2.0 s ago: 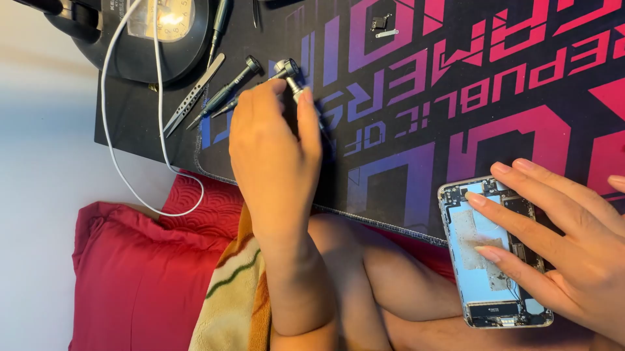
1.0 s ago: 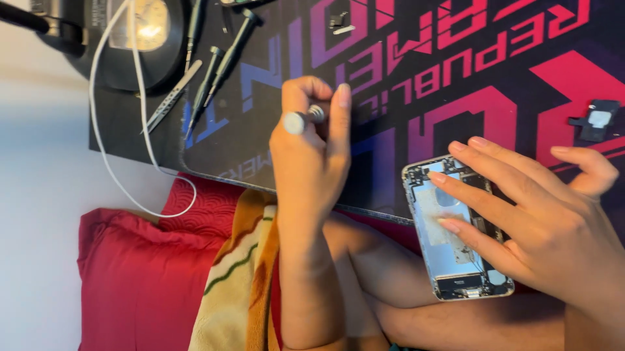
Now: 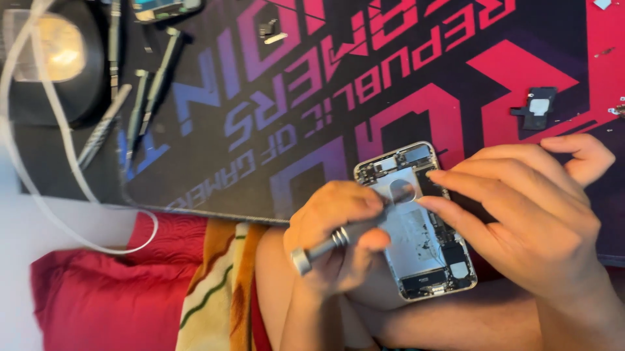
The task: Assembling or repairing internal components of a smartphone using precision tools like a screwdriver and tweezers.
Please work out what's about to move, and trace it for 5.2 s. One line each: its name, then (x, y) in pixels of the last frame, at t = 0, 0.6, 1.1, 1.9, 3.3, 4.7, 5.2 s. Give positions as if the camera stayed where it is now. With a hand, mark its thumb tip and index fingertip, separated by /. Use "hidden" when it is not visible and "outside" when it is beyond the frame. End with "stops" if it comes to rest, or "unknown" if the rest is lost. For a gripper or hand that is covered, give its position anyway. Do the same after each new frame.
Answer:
silver precision screwdriver: (352, 232) (388, 243) (387, 243) (385, 244) (349, 208) (343, 173) (360, 177)
left hand: (381, 241)/(375, 211) (414, 251)/(414, 227) (411, 248)/(420, 227) (411, 253)/(419, 228) (379, 204)/(366, 183) (368, 198)/(374, 168) (384, 185)/(397, 171)
right hand: (414, 186)/(442, 182) (437, 194)/(428, 191) (449, 197)/(423, 186) (433, 199)/(425, 184) (414, 218)/(410, 169) (402, 220)/(405, 173) (408, 218)/(393, 183)

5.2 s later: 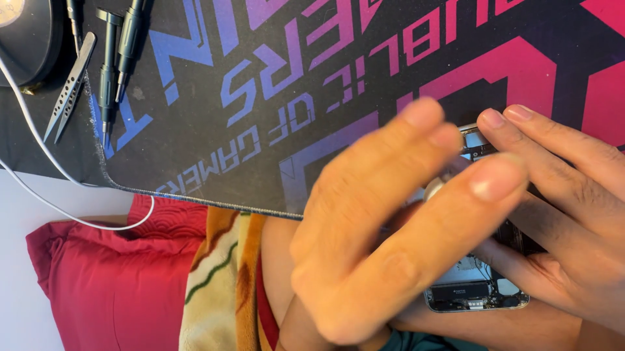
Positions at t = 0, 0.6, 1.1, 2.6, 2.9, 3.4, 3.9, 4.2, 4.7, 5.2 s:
silver precision screwdriver: (436, 189) (418, 145) (199, 92) (149, 94) (149, 94) (149, 94) (149, 94) (149, 94) (115, 70) outside
opened smartphone housing: (469, 220) (468, 220) (464, 217) (460, 218) (459, 215) (453, 214) (456, 213) (458, 211) (465, 215) (465, 198)
small black camera module: hidden hidden outside hidden (406, 138) (404, 137) (410, 138) (406, 142) (407, 121) (407, 121)
left hand: (465, 198)/(493, 177) (453, 146)/(464, 126) (195, 110)/(185, 76) (401, 180)/(399, 149) (410, 158)/(404, 138) (414, 182)/(402, 141) (416, 204)/(406, 142) (403, 195)/(402, 146) (127, 62)/(114, 66) outside
right hand: (460, 223)/(443, 173) (447, 221)/(496, 131) (458, 230)/(440, 158) (439, 224)/(445, 148) (442, 224)/(444, 144) (452, 218)/(439, 143) (455, 208)/(439, 143) (447, 200)/(437, 135) (443, 214)/(464, 123) (458, 229)/(513, 108)

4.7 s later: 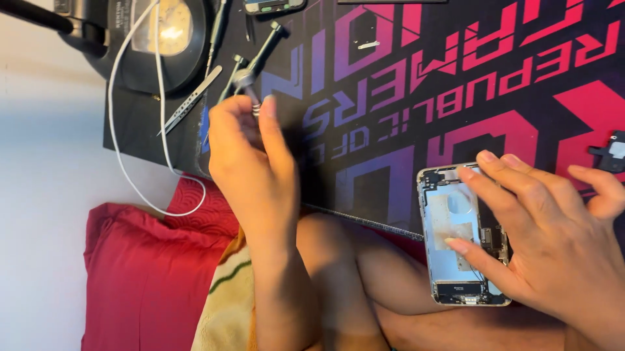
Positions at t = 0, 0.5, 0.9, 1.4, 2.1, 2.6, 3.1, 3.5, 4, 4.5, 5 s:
silver precision screwdriver: (258, 109) (338, 40) (350, 38) (357, 40) (438, 240) (452, 239) (451, 238) (400, 221) (408, 198) (409, 191) (408, 189)
opened smartphone housing: (465, 235) (465, 221) (466, 222) (472, 222) (472, 214) (468, 210) (469, 211) (469, 214) (437, 207) stops
left hand: (266, 106)/(253, 106) (363, 46)/(358, 33) (366, 42)/(365, 28) (374, 41)/(374, 27) (468, 247)/(456, 234) (479, 242)/(473, 231) (478, 241)/(473, 231) (426, 217)/(410, 200) (418, 205)/(406, 190) (417, 201)/(409, 189) (418, 195)/(407, 184)
right hand: (449, 234)/(468, 171) (459, 244)/(499, 165) (480, 231)/(511, 169) (515, 198)/(510, 171) (487, 208)/(507, 198) (501, 212)/(498, 200) (503, 207)/(496, 201) (492, 316)/(492, 205) (452, 221)/(453, 185) (453, 203)/(452, 187) (451, 208)/(450, 188)

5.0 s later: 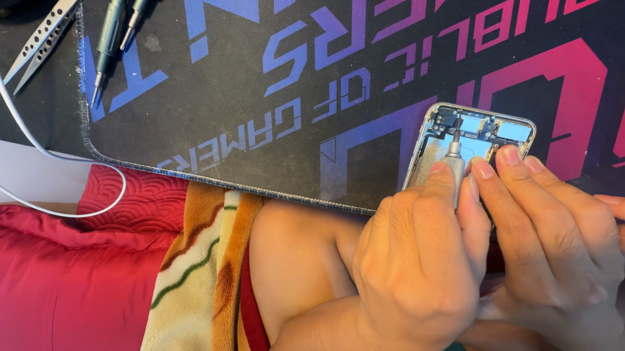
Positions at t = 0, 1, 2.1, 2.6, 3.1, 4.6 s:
silver precision screwdriver: (453, 173) (451, 156) (381, 153) (301, 142) outside hidden
opened smartphone housing: (467, 185) (458, 185) (455, 206) (454, 210) (461, 212) (464, 210)
left hand: (473, 184)/(442, 164) (476, 179)/(443, 155) (423, 226)/(416, 189) (338, 125)/(311, 103) outside outside
right hand: (485, 192)/(482, 164) (481, 218)/(480, 186) (422, 344)/(491, 169) (417, 253)/(438, 138) (421, 244)/(468, 132) (422, 244)/(464, 140)

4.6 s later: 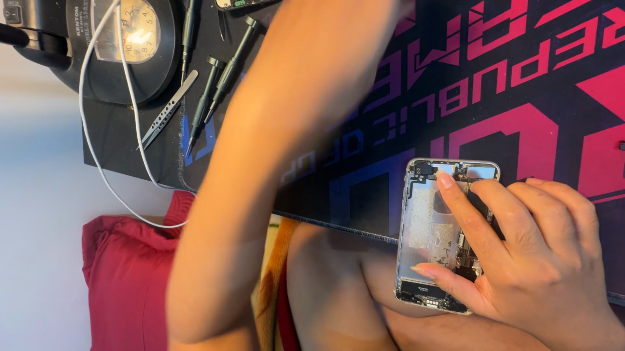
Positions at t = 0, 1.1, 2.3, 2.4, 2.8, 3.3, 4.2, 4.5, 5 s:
silver precision screwdriver: hidden (371, 182) (355, 189) (358, 199) (375, 219) (421, 220) (349, 241) (275, 214) (338, 56)
small silver metal bracket: hidden hidden hidden (378, 178) (390, 181) (443, 161) hidden hidden hidden
left hand: (390, 18)/(375, 21) (360, 183)/(359, 178) (354, 161)/(357, 160) (348, 160)/(360, 159) (375, 177)/(373, 176) (408, 176)/(408, 171) (362, 224)/(361, 199) (284, 219)/(325, 153) (356, 62)/(357, 35)
right hand: (414, 263)/(447, 179) (431, 244)/(462, 169) (429, 241)/(463, 167) (429, 241)/(462, 166) (430, 243)/(463, 168) (432, 246)/(460, 170) (426, 242)/(435, 174) (427, 245)/(435, 175) (425, 248)/(436, 176)

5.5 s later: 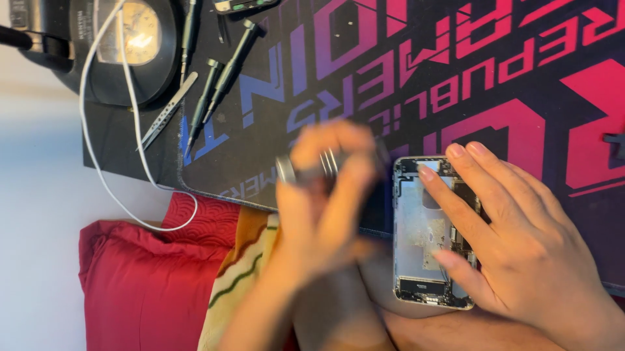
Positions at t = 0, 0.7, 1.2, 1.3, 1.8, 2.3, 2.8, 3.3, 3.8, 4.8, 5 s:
silver precision screwdriver: (334, 162) (409, 251) (408, 250) (407, 250) (408, 251) (407, 251) (409, 251) (409, 251) (407, 250) (413, 250) (406, 251)
opened smartphone housing: (436, 232) (437, 221) stops
left hand: (362, 160)/(367, 143) (440, 261)/(424, 241) (438, 261)/(426, 239) (438, 260)/(424, 240) (440, 265)/(426, 239) (438, 264)/(427, 240) (436, 260)/(425, 242) (434, 258)/(424, 244) (432, 258)/(422, 242) (432, 255)/(429, 243) (430, 264)/(426, 240)
right hand: (437, 248)/(429, 175) (455, 196)/(428, 169) (457, 192)/(430, 168) (451, 191)/(430, 167) (444, 190)/(429, 167) (438, 193)/(429, 166) (437, 193)/(430, 167) (450, 194)/(429, 164) (435, 190)/(432, 161) (438, 176)/(436, 159) (437, 171)/(433, 157)

